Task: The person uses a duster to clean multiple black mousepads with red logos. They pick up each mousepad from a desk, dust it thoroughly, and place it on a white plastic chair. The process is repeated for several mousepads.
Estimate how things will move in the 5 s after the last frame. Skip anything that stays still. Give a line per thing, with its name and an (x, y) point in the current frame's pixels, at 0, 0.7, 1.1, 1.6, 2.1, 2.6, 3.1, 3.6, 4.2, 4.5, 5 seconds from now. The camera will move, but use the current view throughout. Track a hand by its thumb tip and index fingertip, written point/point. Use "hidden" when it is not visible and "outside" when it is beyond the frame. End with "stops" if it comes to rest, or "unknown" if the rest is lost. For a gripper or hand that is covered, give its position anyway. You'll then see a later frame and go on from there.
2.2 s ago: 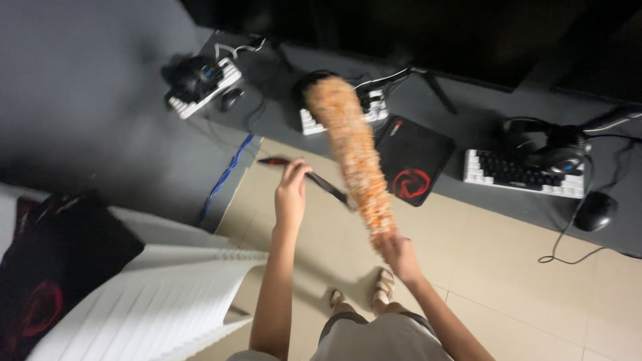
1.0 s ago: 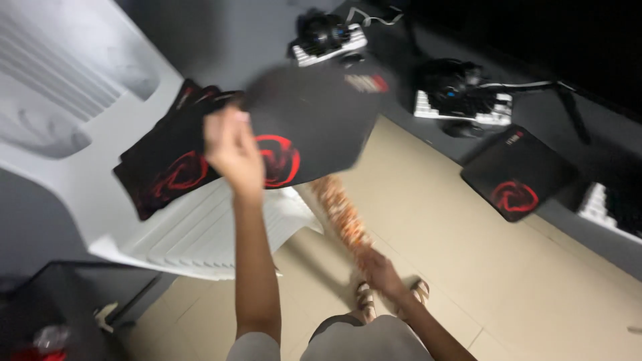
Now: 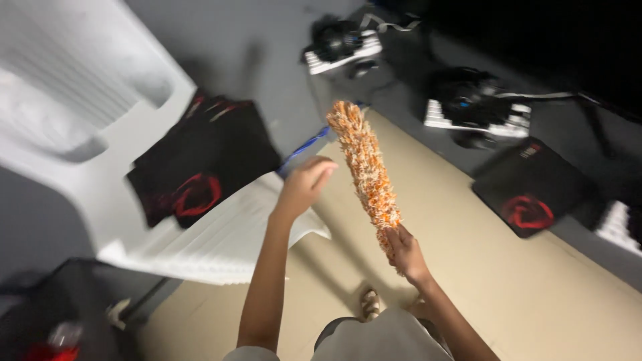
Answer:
orange and white fluffy duster: (368, 175) (511, 216) (454, 212) (464, 209) (498, 190) (536, 202) (466, 217) (516, 221) (479, 198) (534, 202) (425, 153)
black mousepad with red dragon logo: (532, 187) (532, 187) (521, 175) (524, 173) (519, 185) (510, 185) (512, 184) (496, 183) (499, 189) (488, 176) (423, 160)
left hand: (327, 170)/(332, 164) (437, 203)/(438, 212) (421, 187)/(433, 199) (421, 188)/(437, 194) (433, 188)/(438, 199) (444, 195)/(448, 208) (450, 197)/(465, 202) (445, 200)/(454, 200) (450, 205)/(452, 203) (454, 176)/(450, 175) (408, 152)/(413, 147)
right hand: (389, 229)/(381, 230) (504, 276)/(514, 272) (492, 268)/(493, 256) (501, 261)/(501, 252) (506, 249)/(505, 248) (520, 260)/(527, 255) (486, 278)/(490, 272) (500, 277)/(504, 278) (495, 255)/(501, 250) (523, 262)/(525, 262) (452, 259)/(450, 230)

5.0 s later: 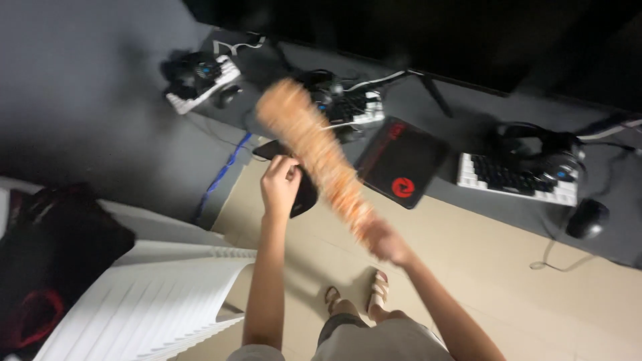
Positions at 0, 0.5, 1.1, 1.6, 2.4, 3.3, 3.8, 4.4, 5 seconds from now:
orange and white fluffy duster: (319, 158) (314, 170) (280, 225) (241, 242) (335, 192) (422, 183) (389, 173) (442, 148) (425, 174)
black mousepad with red dragon logo: (296, 180) (271, 206) (134, 227) (101, 267) (80, 262) stops
left hand: (296, 168)/(298, 162) (253, 205)/(251, 200) outside (34, 326)/(17, 327) (323, 230)/(326, 223) (372, 184)/(370, 188) (363, 178)/(370, 182) (377, 177)/(380, 178) (380, 188)/(368, 186)
right hand: (381, 247)/(369, 220) (345, 227)/(339, 233) (319, 259)/(311, 258) (282, 265)/(279, 270) (364, 240)/(360, 250) (436, 235)/(439, 235) (432, 204)/(434, 198) (450, 198)/(454, 192) (443, 231)/(445, 228)

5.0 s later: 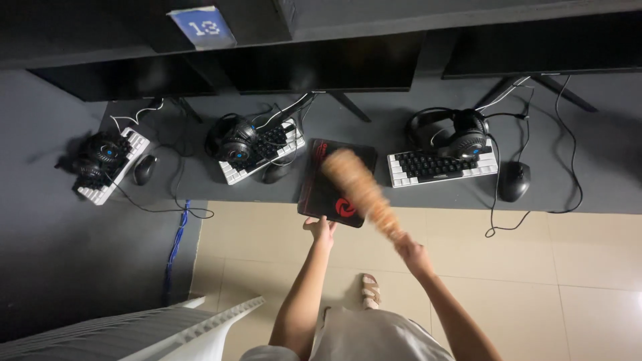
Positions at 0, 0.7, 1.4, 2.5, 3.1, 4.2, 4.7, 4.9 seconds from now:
orange and white fluffy duster: (362, 193) (337, 219) (336, 185) (168, 273) (159, 306) outside (173, 266) (246, 225)
black mousepad with red swirl logo: (337, 183) (335, 183) (270, 216) (128, 329) outside outside outside outside
left hand: (325, 216)/(314, 216) (315, 206)/(307, 220) (253, 209)/(248, 211) (122, 295)/(115, 295) (46, 353)/(41, 348) outside (137, 317)/(138, 298) (231, 261)/(235, 252)
right hand: (395, 246)/(396, 241) (378, 261)/(376, 252) (361, 228)/(362, 224) (257, 322)/(245, 309) (230, 352)/(223, 352) outside (234, 310)/(233, 311) (292, 278)/(289, 281)

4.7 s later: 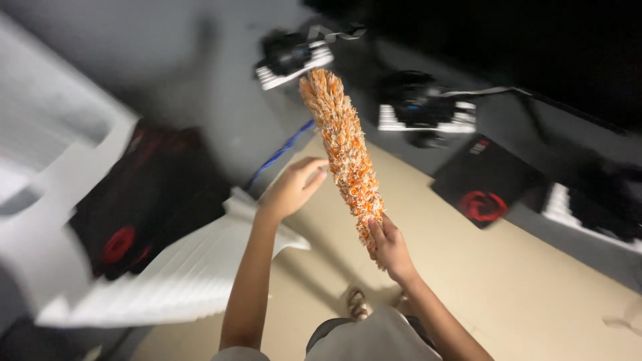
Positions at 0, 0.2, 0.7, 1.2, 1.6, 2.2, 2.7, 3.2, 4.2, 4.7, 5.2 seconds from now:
orange and white fluffy duster: (346, 158) (405, 164) (472, 200) (433, 196) (431, 203) (492, 191) (445, 184) (447, 205) (478, 195) (449, 133) (374, 165)
black mousepad with red dragon logo: (485, 180) (485, 180) (485, 180) (479, 167) (480, 166) (475, 167) (478, 168) (476, 166) (464, 157) (474, 128) (355, 124)
left hand: (325, 173)/(328, 162) (379, 184)/(382, 180) (415, 206)/(414, 208) (417, 198)/(417, 194) (408, 187)/(421, 193) (422, 188)/(421, 184) (414, 186)/(420, 193) (402, 180)/(412, 187) (425, 168)/(421, 171) (394, 138)/(400, 132) (319, 133)/(326, 127)
right hand: (372, 218)/(364, 220) (419, 227)/(411, 229) (473, 252)/(474, 256) (461, 251)/(461, 250) (470, 242)/(470, 235) (485, 243)/(485, 241) (464, 241)/(465, 241) (469, 261)/(467, 259) (482, 248)/(483, 248) (460, 211)/(452, 210) (392, 226)/(387, 213)

